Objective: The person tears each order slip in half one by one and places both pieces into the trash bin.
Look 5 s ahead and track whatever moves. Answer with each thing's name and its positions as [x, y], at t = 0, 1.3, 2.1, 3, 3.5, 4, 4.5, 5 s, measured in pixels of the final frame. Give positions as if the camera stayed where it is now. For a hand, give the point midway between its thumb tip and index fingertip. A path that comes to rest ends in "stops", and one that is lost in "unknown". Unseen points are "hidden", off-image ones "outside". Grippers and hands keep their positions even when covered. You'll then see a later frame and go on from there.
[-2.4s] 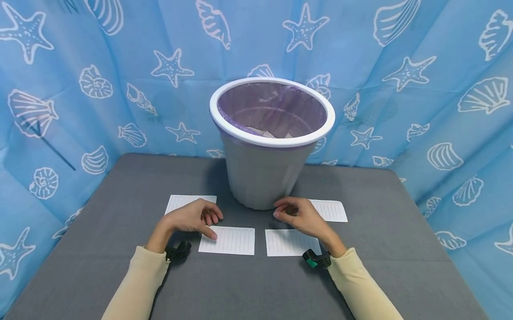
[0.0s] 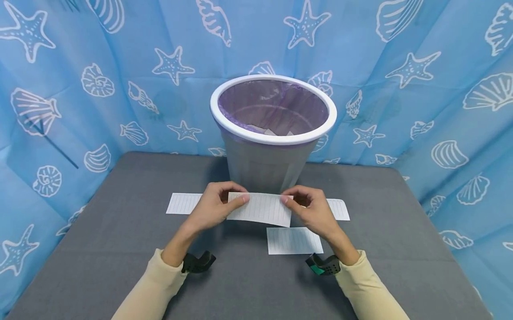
white lined order slip: [259, 209] [265, 202] [265, 204] [263, 205] [261, 203] [253, 202] [247, 197] [242, 198]
left hand: [254, 198] [268, 189] [270, 191] [267, 188] [266, 187] [262, 185] [255, 182] [253, 180]
right hand: [286, 200] [284, 191] [276, 191] [273, 192] [274, 191] [278, 187] [287, 183] [297, 180]

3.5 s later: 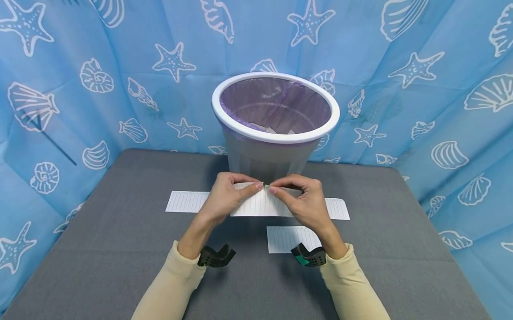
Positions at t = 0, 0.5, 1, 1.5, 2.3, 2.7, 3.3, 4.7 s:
white lined order slip: [263, 203] [255, 201] [248, 196] [243, 197] [241, 178] [240, 134] [265, 79] hidden
torn half of order slip: hidden hidden hidden [294, 195] [305, 188] [328, 153] [323, 91] hidden
left hand: [267, 186] [263, 184] [257, 180] [255, 179] [253, 158] [254, 106] [282, 50] [277, 61]
right hand: [276, 190] [280, 187] [290, 182] [300, 179] [308, 172] [329, 132] [324, 63] [307, 71]

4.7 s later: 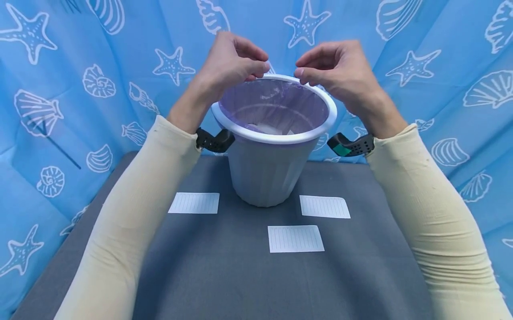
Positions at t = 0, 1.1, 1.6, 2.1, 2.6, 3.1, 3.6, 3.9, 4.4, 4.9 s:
left hand: [273, 63] [255, 144] [265, 183] [273, 196] [280, 205] [287, 220] [289, 234] [288, 235] [287, 237] [285, 228]
right hand: [302, 73] [333, 133] [326, 173] [321, 185] [317, 192] [311, 199] [309, 203] [307, 204] [300, 215] [298, 225]

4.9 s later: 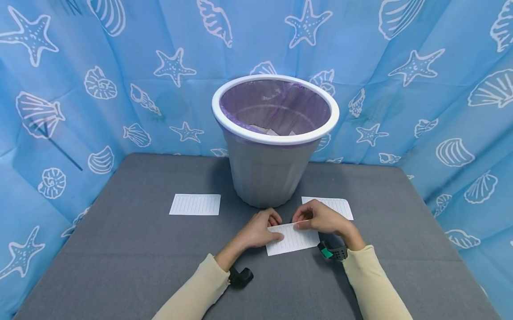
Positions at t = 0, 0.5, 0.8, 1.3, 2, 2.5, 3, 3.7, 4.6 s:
white lined order slip: [293, 238] [284, 221] [276, 213] [270, 209] [269, 212] [268, 212] [268, 213] [264, 212] [256, 208]
left hand: [287, 230] [285, 211] [277, 202] [273, 197] [272, 198] [271, 198] [270, 197] [269, 196] [266, 193]
right hand: [300, 226] [292, 211] [284, 204] [277, 197] stops

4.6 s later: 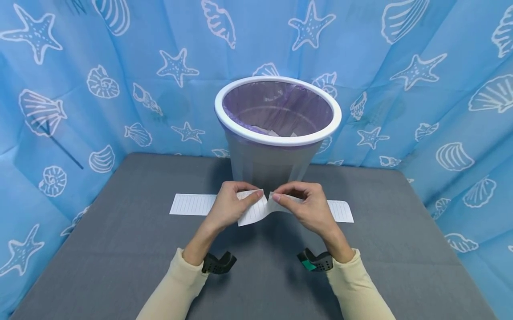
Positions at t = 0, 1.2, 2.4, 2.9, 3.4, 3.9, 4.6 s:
white lined order slip: [258, 208] [250, 204] [232, 194] [216, 149] [245, 88] [264, 72] hidden
torn half of order slip: hidden hidden [295, 205] [330, 169] [348, 102] [327, 84] hidden
left hand: [268, 194] [260, 189] [241, 175] [229, 127] [258, 63] [278, 47] [281, 59]
right hand: [279, 197] [282, 196] [296, 190] [333, 150] [345, 77] [324, 61] [311, 65]

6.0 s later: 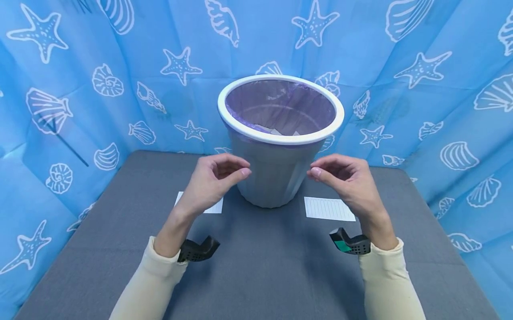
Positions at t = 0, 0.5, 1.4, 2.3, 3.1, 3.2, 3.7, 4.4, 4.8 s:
white lined order slip: [207, 205] [207, 205] [207, 205] [207, 205] [200, 201] [200, 200] [201, 202] [234, 200] [258, 200]
left hand: [253, 170] [254, 190] [230, 182] [195, 188] [198, 195] [198, 196] [200, 199] [225, 191] [248, 190]
right hand: [319, 171] [308, 187] [304, 191] [247, 216] [213, 198] [213, 198] [214, 201] [244, 193] [270, 191]

